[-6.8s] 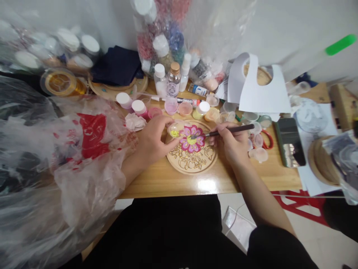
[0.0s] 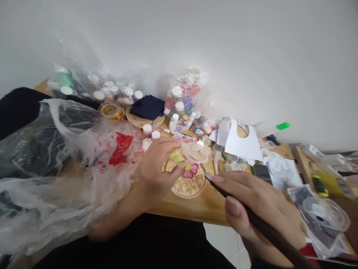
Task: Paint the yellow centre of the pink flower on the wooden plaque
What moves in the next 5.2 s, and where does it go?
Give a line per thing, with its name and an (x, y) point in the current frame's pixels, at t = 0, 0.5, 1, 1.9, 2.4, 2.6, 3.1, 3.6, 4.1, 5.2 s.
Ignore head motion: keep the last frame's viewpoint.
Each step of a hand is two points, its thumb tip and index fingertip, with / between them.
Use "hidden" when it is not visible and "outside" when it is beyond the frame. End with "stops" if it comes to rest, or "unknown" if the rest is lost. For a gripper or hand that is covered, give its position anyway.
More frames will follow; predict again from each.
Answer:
dark-handled metal palette knife: (241, 205) (233, 167) (241, 172) (214, 173) stops
small clear flip-lid cup of yellow paint: (179, 156) (159, 157) (164, 155) stops
left hand: (183, 157)/(182, 146) (162, 160)/(160, 151) (161, 165)/(158, 149) (220, 233)/(221, 231) (222, 231)/(220, 232) stops
right hand: (221, 192)/(210, 181) (237, 159)/(226, 162) (240, 166)/(233, 167) (204, 171)/(204, 173) (201, 173)/(200, 171) (202, 173)/(201, 171) stops

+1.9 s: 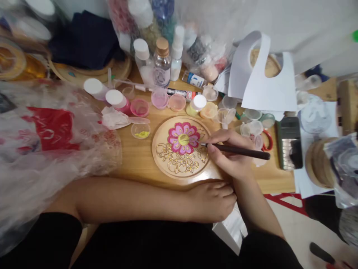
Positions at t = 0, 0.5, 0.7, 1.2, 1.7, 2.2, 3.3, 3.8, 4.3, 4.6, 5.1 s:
right hand: (208, 146)/(208, 148) (203, 148)/(202, 147) (205, 147)/(203, 146) (207, 146)/(206, 147) (207, 145)/(206, 148) (209, 145)/(208, 146) (206, 144)/(204, 145) (205, 143)/(205, 143) (208, 141)/(208, 141) (206, 142)/(205, 142) (204, 142)/(205, 142)

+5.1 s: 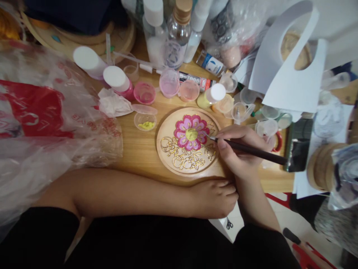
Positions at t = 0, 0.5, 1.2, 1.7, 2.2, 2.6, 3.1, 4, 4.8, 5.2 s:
dark-handled metal palette knife: (238, 146) (239, 147) (239, 147) (239, 148) (239, 149) (240, 149) (238, 148) (262, 136) (287, 146) (241, 151)
left hand: (234, 203)/(229, 200) (232, 203)/(229, 200) (231, 203)/(229, 200) (231, 203)/(229, 200) (232, 203)/(229, 200) (232, 202)/(229, 199) (232, 203)/(229, 199) (231, 203)/(235, 195) (230, 197)/(241, 178) (235, 191)/(237, 186)
right hand: (217, 141)/(218, 141) (218, 142)/(218, 143) (218, 142)/(219, 143) (218, 143)/(218, 145) (218, 143)/(218, 145) (219, 145)/(219, 145) (217, 143)/(217, 145) (247, 129)/(239, 131) (257, 136)/(247, 134) (218, 144)/(211, 143)

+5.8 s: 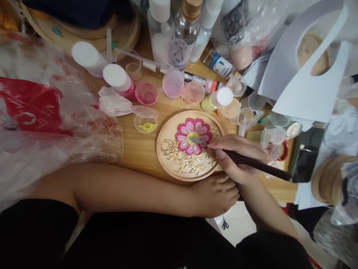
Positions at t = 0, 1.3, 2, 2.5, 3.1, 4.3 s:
dark-handled metal palette knife: (239, 158) (239, 159) (241, 155) (239, 158) (240, 160) (248, 161)
right hand: (215, 150)/(208, 151) (215, 150)/(207, 151) (217, 146)/(210, 147) (215, 150)/(208, 152) (217, 150)/(209, 154) (223, 148)/(216, 150)

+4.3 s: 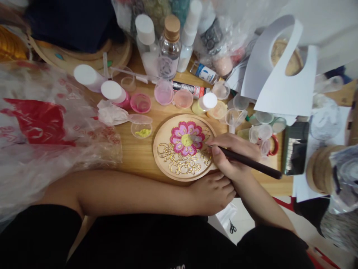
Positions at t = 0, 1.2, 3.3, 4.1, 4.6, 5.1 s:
dark-handled metal palette knife: (235, 156) (233, 156) (222, 187) (218, 182) (216, 179) (251, 165)
right hand: (213, 146)/(206, 148) (210, 146)/(204, 147) (205, 168)/(202, 163) unknown

